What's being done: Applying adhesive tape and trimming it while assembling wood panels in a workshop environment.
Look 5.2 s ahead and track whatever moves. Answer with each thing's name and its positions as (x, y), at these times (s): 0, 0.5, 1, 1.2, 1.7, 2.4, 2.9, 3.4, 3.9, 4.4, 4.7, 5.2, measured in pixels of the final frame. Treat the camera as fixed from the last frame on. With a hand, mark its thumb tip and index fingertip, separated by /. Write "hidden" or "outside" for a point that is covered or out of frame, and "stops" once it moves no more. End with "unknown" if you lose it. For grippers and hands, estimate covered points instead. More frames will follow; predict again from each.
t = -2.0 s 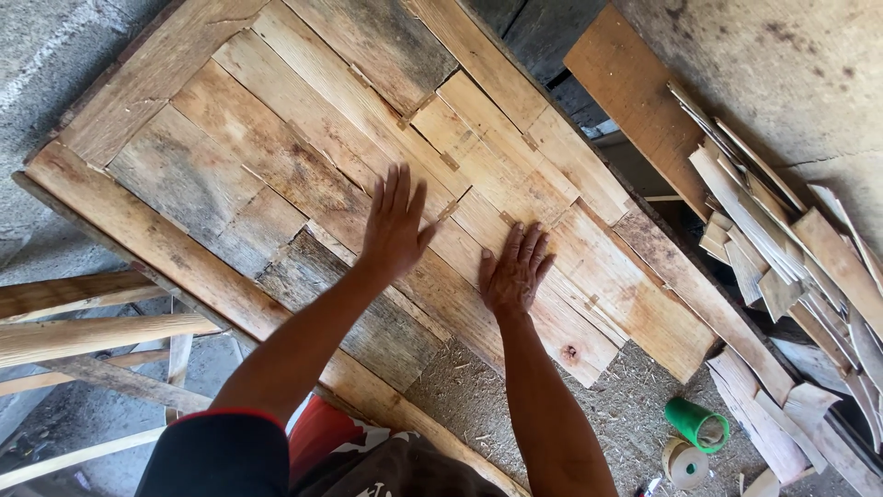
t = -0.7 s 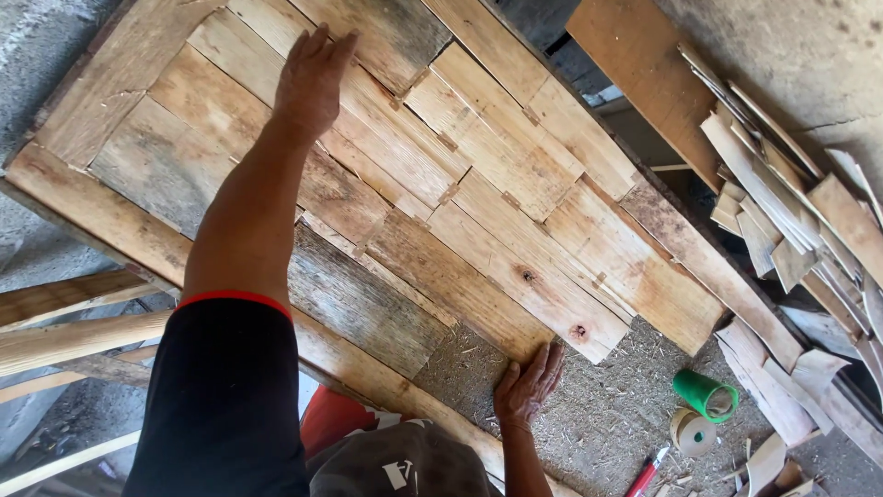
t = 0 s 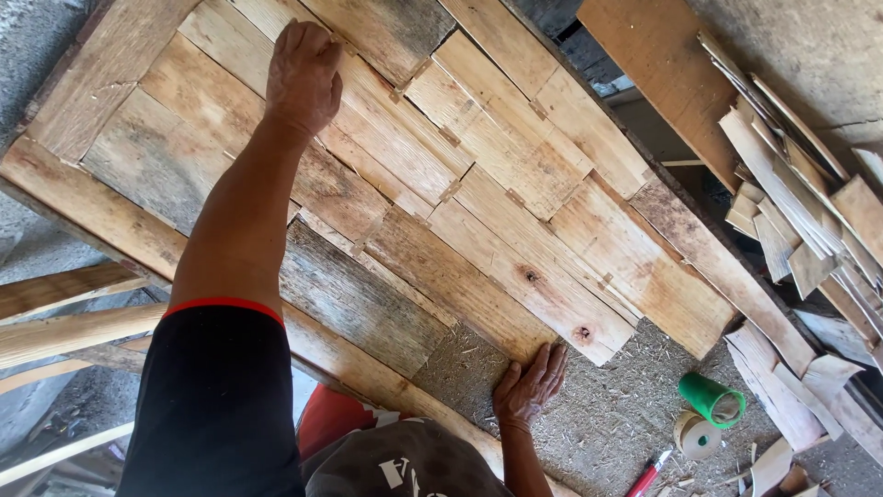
red utility knife: (646, 478) (646, 478) (646, 478) (646, 478) (646, 478) (646, 478) (646, 478) (646, 478) (646, 478) (637, 445) (638, 451) (614, 442)
left hand: (335, 69)/(332, 50) (351, 59)/(336, 17) (317, 34)/(322, 38) (326, 33)/(325, 41) (368, 61)/(343, 26) (378, 76)/(346, 31) (433, 321)/(429, 273) (446, 402)/(452, 378) (450, 408)/(462, 375) (462, 415)/(468, 383) (478, 418)/(479, 388) (520, 437)/(525, 406)
right hand: (517, 362)/(550, 343) (517, 360)/(550, 342) (515, 359)/(548, 341) (514, 359)/(548, 341) (514, 359)/(548, 341) (515, 355)/(548, 337) (520, 359)/(554, 342) (526, 382)/(544, 365) (624, 452)/(625, 448) (637, 440)/(639, 438) (625, 441)/(648, 448) (594, 452)/(608, 451)

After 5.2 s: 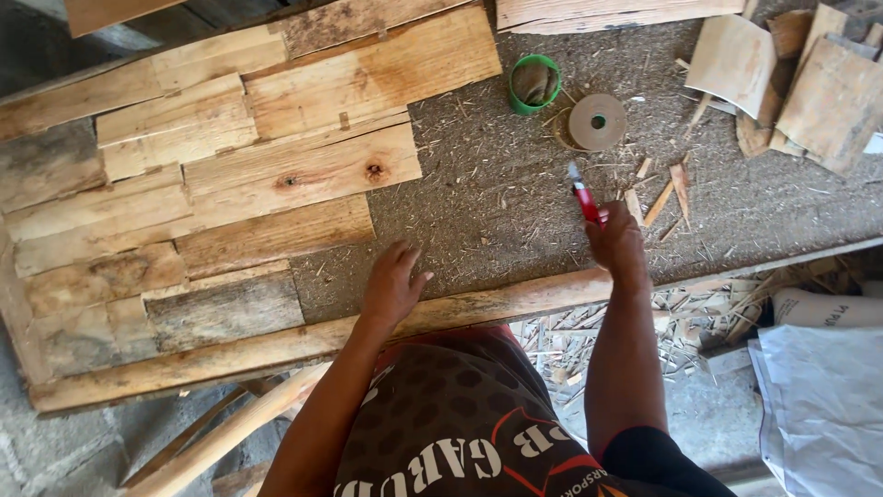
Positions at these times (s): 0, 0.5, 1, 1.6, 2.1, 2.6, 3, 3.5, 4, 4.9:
red utility knife: (586, 200) (610, 157) (583, 157) (576, 172) (587, 207) (568, 226) (561, 224) (562, 223) (546, 218) (524, 207)
roll of brown tape: (597, 121) (597, 121) (597, 121) (597, 121) (597, 121) (590, 137) (575, 138) stops
short strip of brown tape: hidden hidden hidden hidden hidden (552, 176) (541, 192) (543, 197) (537, 192) (512, 146)
left hand: (430, 273)/(415, 248) (451, 287)/(448, 260) (482, 274)/(476, 251) (509, 209)/(503, 197) (524, 176)/(529, 164) (528, 191)/(535, 187) (532, 202)/(544, 196) (536, 205)/(552, 199) (538, 188)/(545, 150) (505, 141)/(502, 95)
right hand: (586, 227)/(605, 213) (591, 165)/(593, 153) (566, 167)/(567, 160) (552, 181)/(560, 184) (573, 213)/(567, 211) (573, 234)/(568, 237) (567, 231)/(563, 231) (568, 230)/(563, 229) (553, 227)/(553, 214) (518, 145)/(518, 143)

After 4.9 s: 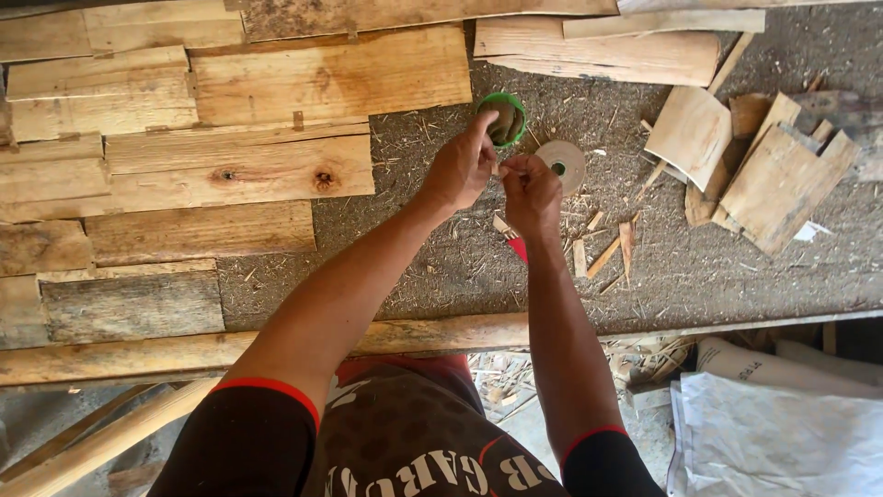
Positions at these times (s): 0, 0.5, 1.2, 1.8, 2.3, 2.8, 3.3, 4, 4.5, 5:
short strip of brown tape: (497, 170) (486, 106) (504, 114) (487, 112) (480, 110) (440, 187) (312, 290) (138, 316) (151, 301) (122, 297)
left hand: (490, 164)/(491, 115) (475, 101)/(449, 79) (487, 95)/(458, 104) (475, 109)/(459, 85) (469, 104)/(452, 82) (429, 186)/(432, 185) (300, 293)/(298, 283) (61, 326)/(58, 322) outside outside
right hand: (503, 169)/(504, 167) (505, 111)/(512, 101) (524, 119)/(536, 106) (502, 108)/(515, 90) (492, 99)/(506, 96) (479, 139)/(485, 138) (323, 285)/(326, 282) (136, 315)/(146, 314) (146, 299)/(154, 297) (119, 298)/(127, 296)

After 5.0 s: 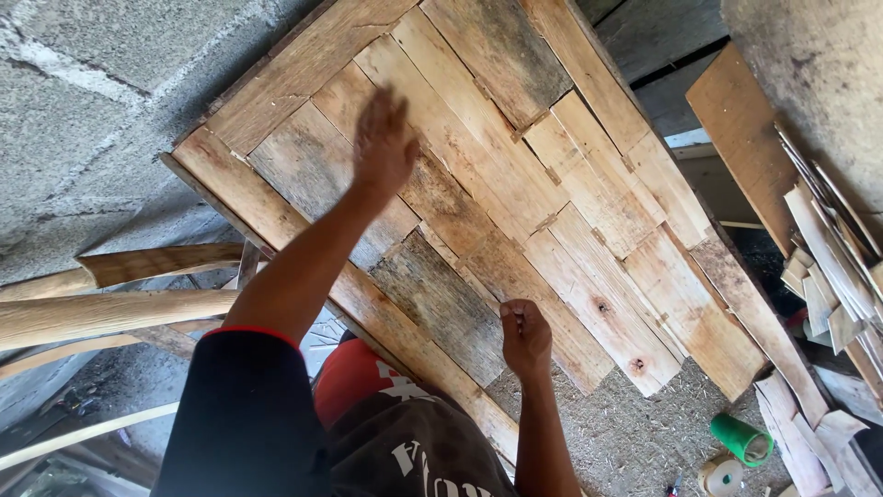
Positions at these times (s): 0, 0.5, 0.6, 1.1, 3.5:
short strip of brown tape: (502, 306) (481, 277) (477, 277) (465, 260) hidden
left hand: (423, 134)/(405, 103) (473, 279)/(477, 274) (470, 278)/(473, 274) (457, 259)/(460, 259) unknown
right hand: (505, 309)/(504, 309) (485, 278)/(486, 275) (482, 278)/(483, 275) (492, 286)/(500, 264) (607, 390)/(621, 399)

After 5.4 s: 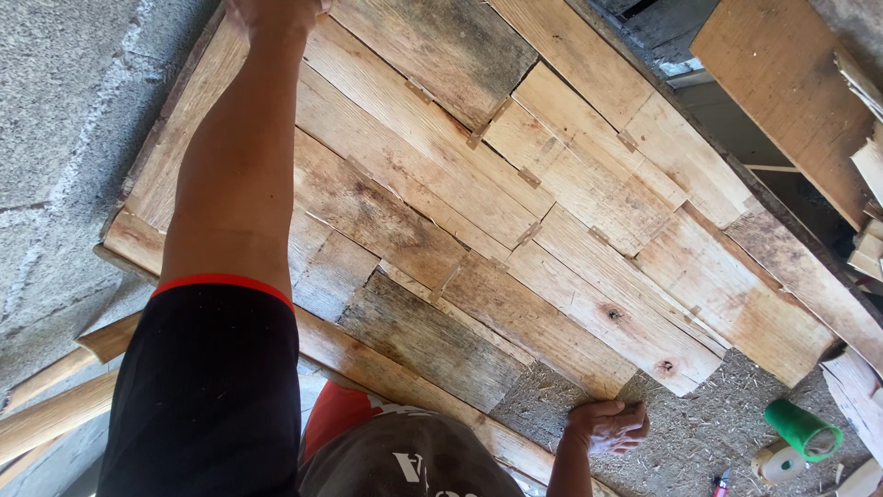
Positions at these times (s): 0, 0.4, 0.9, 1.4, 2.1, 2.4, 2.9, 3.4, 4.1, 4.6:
left hand: outside/(285, 7) (319, 3)/(278, 6) (315, 9)/(279, 11) (318, 2)/outside (347, 61)/(325, 19) (367, 73)/(325, 15) (380, 95)/(330, 24) (397, 80)/(337, 7) (425, 70)/outside (411, 64)/outside

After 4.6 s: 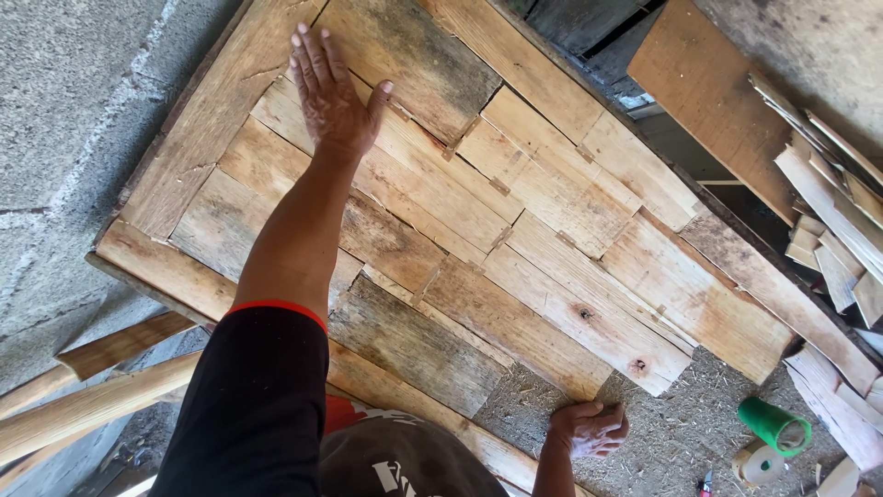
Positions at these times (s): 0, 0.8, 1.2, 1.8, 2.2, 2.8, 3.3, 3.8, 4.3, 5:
left hand: (392, 80)/(325, 30) (386, 78)/(321, 35) (382, 81)/(318, 43) (381, 78)/(315, 39) (384, 81)/(314, 40) (388, 85)/(325, 21) (394, 88)/(328, 16) (391, 90)/(327, 19) (393, 86)/(319, 25) (386, 234)/(348, 179)

